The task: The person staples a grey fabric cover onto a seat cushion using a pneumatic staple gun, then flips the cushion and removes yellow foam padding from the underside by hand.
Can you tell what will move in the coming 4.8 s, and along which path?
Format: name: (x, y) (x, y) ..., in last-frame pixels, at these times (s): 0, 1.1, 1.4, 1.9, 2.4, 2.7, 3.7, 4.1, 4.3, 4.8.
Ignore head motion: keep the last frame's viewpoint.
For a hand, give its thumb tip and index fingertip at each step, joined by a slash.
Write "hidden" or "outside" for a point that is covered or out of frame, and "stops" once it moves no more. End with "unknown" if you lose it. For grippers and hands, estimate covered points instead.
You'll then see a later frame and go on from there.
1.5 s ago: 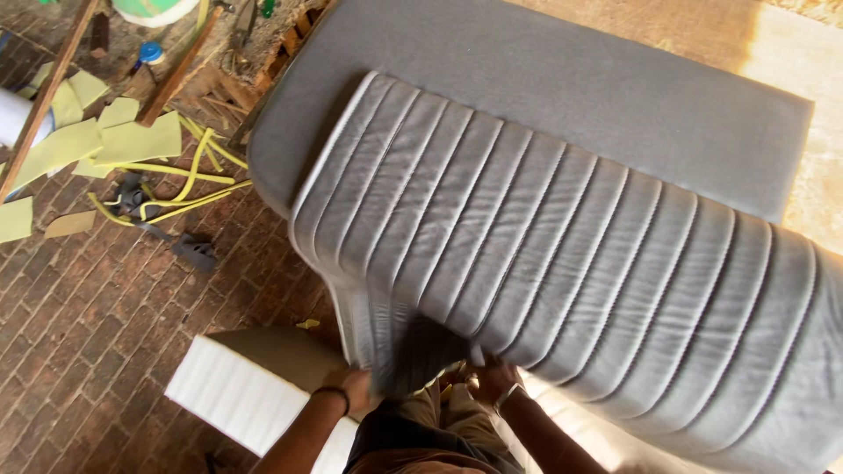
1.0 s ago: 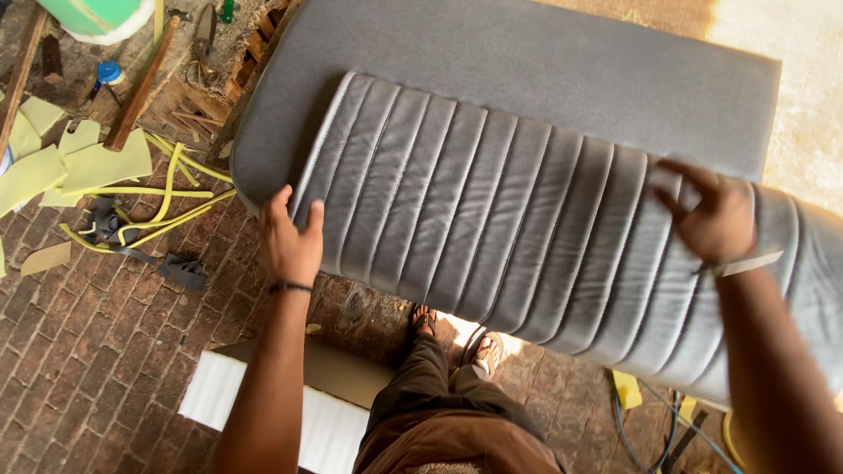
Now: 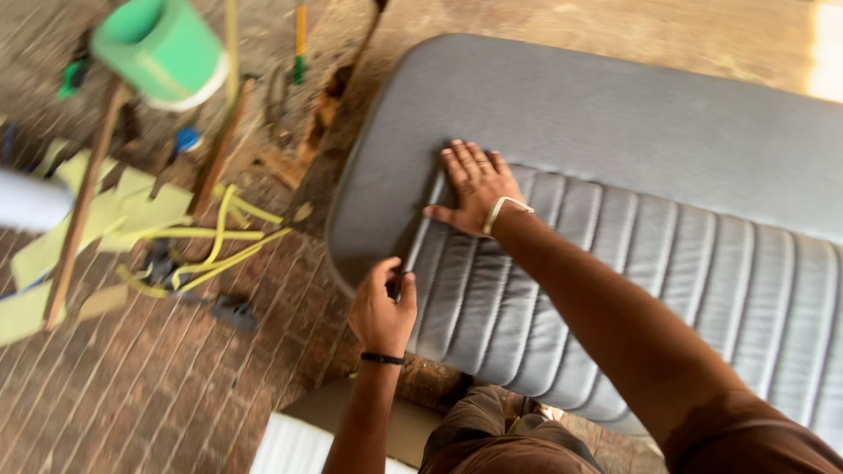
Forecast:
grey ribbed fabric cover: (626, 283) (777, 226) (739, 179) (722, 130) (603, 4) outside outside outside outside outside
grey seat cushion: (593, 171) (593, 171) (593, 171) (593, 171) (593, 171) (593, 171) (593, 171) (593, 171) (593, 171) outside
left hand: (409, 274)/(394, 262) outside outside (635, 52)/(607, 20) outside outside outside (538, 10)/(523, 42) (508, 26)/(509, 50) outside
right hand: (425, 212)/(448, 151) outside outside outside outside outside outside outside outside outside

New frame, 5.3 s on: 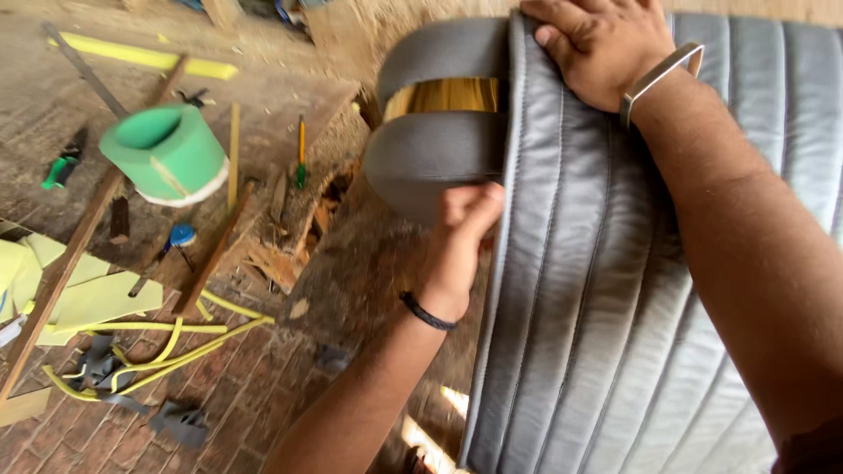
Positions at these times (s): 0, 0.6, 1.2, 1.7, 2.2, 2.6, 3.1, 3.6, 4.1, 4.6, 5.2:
grey ribbed fabric cover: (632, 224) (771, 23) outside outside outside (414, 76) (462, 89) (515, 93) (525, 100) (508, 117) (506, 120)
grey seat cushion: (454, 158) (516, 42) (545, 93) (557, 87) (546, 87) (364, 109) (369, 83) stops
left hand: (497, 185)/(506, 215) outside/(612, 26) outside outside outside (316, 128)/(319, 123) (390, 205)/(396, 197) (416, 178)/(410, 182) (418, 196)/(417, 198) (414, 200)/(409, 206) (417, 189)/(408, 185)
right hand: (538, 32)/(529, 5) outside outside (637, 24)/outside (633, 18)/(617, 11) (362, 100)/(359, 84) (354, 67)/(348, 51) (390, 172)/(402, 167) (393, 177)/(392, 173) (392, 178)/(390, 170) (389, 173)/(384, 167)

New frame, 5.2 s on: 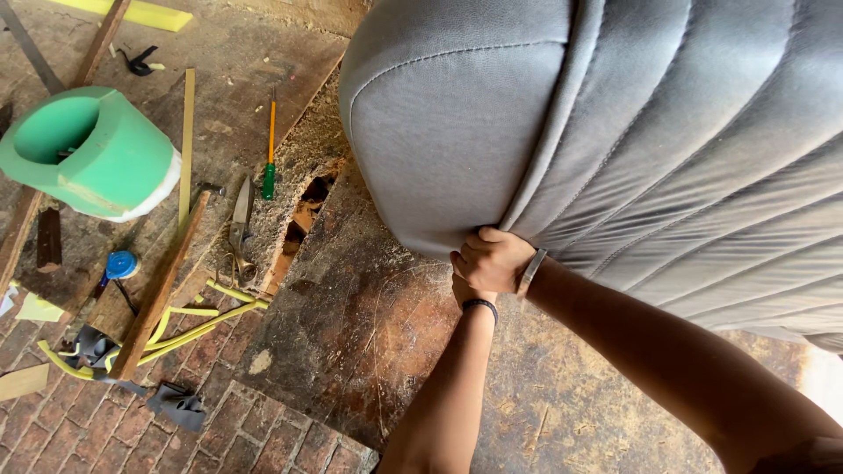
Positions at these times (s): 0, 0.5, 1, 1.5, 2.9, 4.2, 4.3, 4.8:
grey ribbed fabric cover: (711, 158) (665, 160) (662, 171) (675, 179) (651, 193) (681, 222) stops
grey seat cushion: (461, 132) (461, 132) (461, 132) (461, 132) (461, 132) (466, 150) (462, 149) (467, 117)
blue pneumatic staple gun: hidden hidden hidden hidden (523, 297) (516, 298) (515, 296) (532, 315)
left hand: (496, 249)/(477, 239) (483, 258)/(472, 255) (475, 279)/(470, 282) (476, 243)/(462, 252) (484, 240)/(465, 245) (488, 169)/(470, 124) (485, 170)/(468, 127) (469, 188)/(469, 145)
right hand: (468, 263)/(459, 250) (446, 287)/(464, 274) (436, 280)/(447, 266) (443, 277)/(446, 271) (510, 297)/(511, 269) (507, 301)/(507, 269) (507, 302)/(507, 269) (526, 321)/(529, 287)

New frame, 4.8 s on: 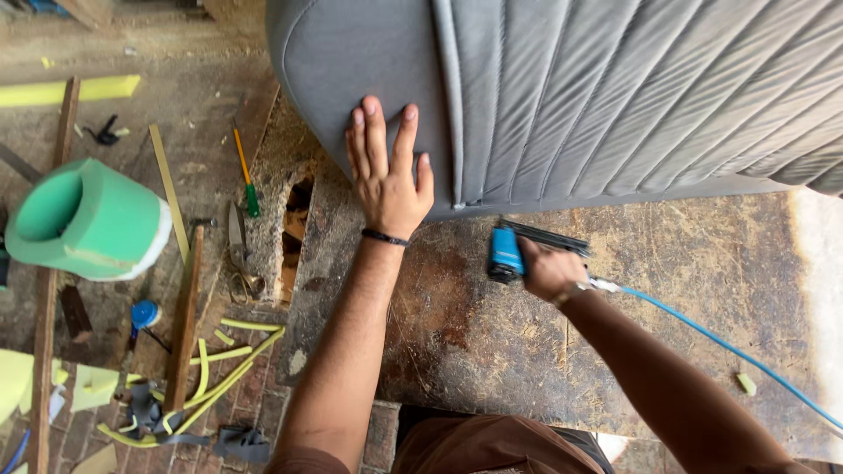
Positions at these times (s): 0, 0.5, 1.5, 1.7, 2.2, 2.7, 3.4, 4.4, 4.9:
grey ribbed fabric cover: (632, 92) (632, 92) outside outside outside outside outside outside (706, 47)
grey seat cushion: (395, 79) (576, 67) (821, 12) outside outside outside outside outside (669, 75)
blue pneumatic staple gun: (527, 254) (793, 309) outside stops
left hand: (425, 151)/(408, 107) (470, 179)/(422, 137) outside outside outside outside outside outside unknown
right hand: (529, 268)/(523, 235) (746, 313)/(781, 282) outside outside outside outside (841, 147)/(829, 152) outside/(823, 176) (791, 276)/(760, 283)

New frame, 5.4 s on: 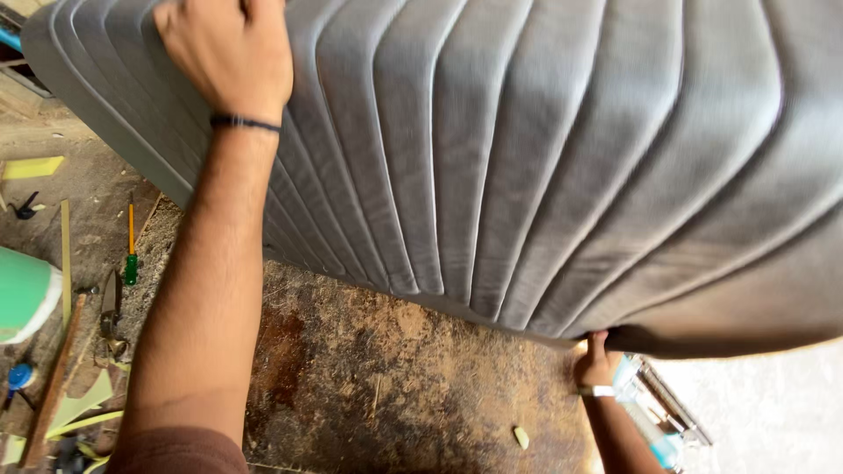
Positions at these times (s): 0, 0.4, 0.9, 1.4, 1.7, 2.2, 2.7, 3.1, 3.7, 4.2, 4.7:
grey ribbed fabric cover: (441, 145) (435, 171) (433, 183) (312, 232) (314, 310) (422, 287) (440, 301) (428, 271) (433, 274) (433, 270) (453, 270)
grey seat cushion: (395, 184) (371, 203) (325, 226) (161, 371) (131, 418) (370, 309) (397, 319) stops
left hand: outside/(255, 20) (54, 80)/(53, 50) outside outside outside (374, 163)/(366, 166) (568, 220)/(568, 161) (564, 436)/(567, 337) (570, 364)/(548, 367) (600, 417)/(571, 401) (592, 321)/(605, 275)
right hand: (603, 327)/(599, 322) (644, 334)/(646, 314) (712, 292)/(706, 267) (725, 85)/(655, 88) (726, 262)/(684, 273) (610, 313)/(621, 319) (684, 265)/(711, 288) (601, 406)/(611, 328) (608, 372)/(608, 351) (604, 410)/(607, 405) (615, 427)/(622, 431)

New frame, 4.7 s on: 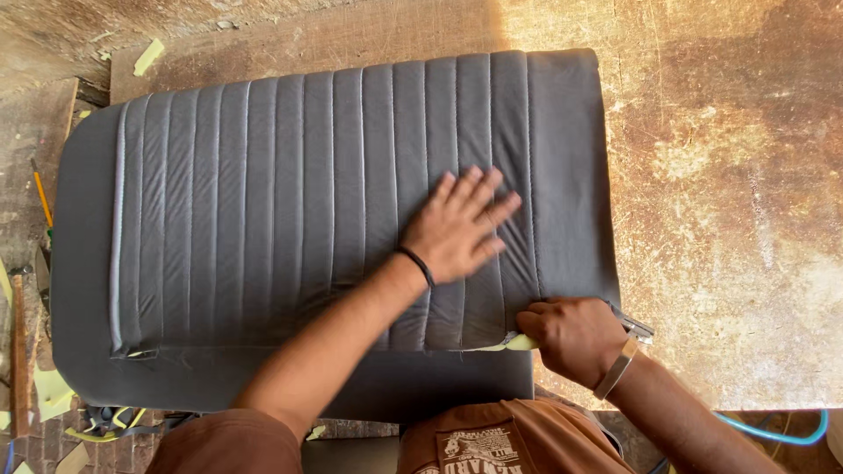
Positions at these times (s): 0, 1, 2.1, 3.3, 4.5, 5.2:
grey ribbed fabric cover: (356, 204) (346, 205) (332, 213) (335, 214) (327, 211) (334, 215)
blue pneumatic staple gun: (632, 327) (615, 323) (591, 313) (611, 346) (416, 217) (430, 236)
left hand: (504, 237)/(515, 186) (543, 339)/(542, 279) (538, 344)/(537, 287) (556, 363)/(545, 276) (297, 326)/(287, 295) (299, 322)/(300, 313)
right hand: (529, 334)/(537, 336) (601, 335)/(624, 309) (531, 83)/(529, 94) (624, 385)/(635, 371) (422, 255)/(400, 208) (330, 316)/(336, 297)

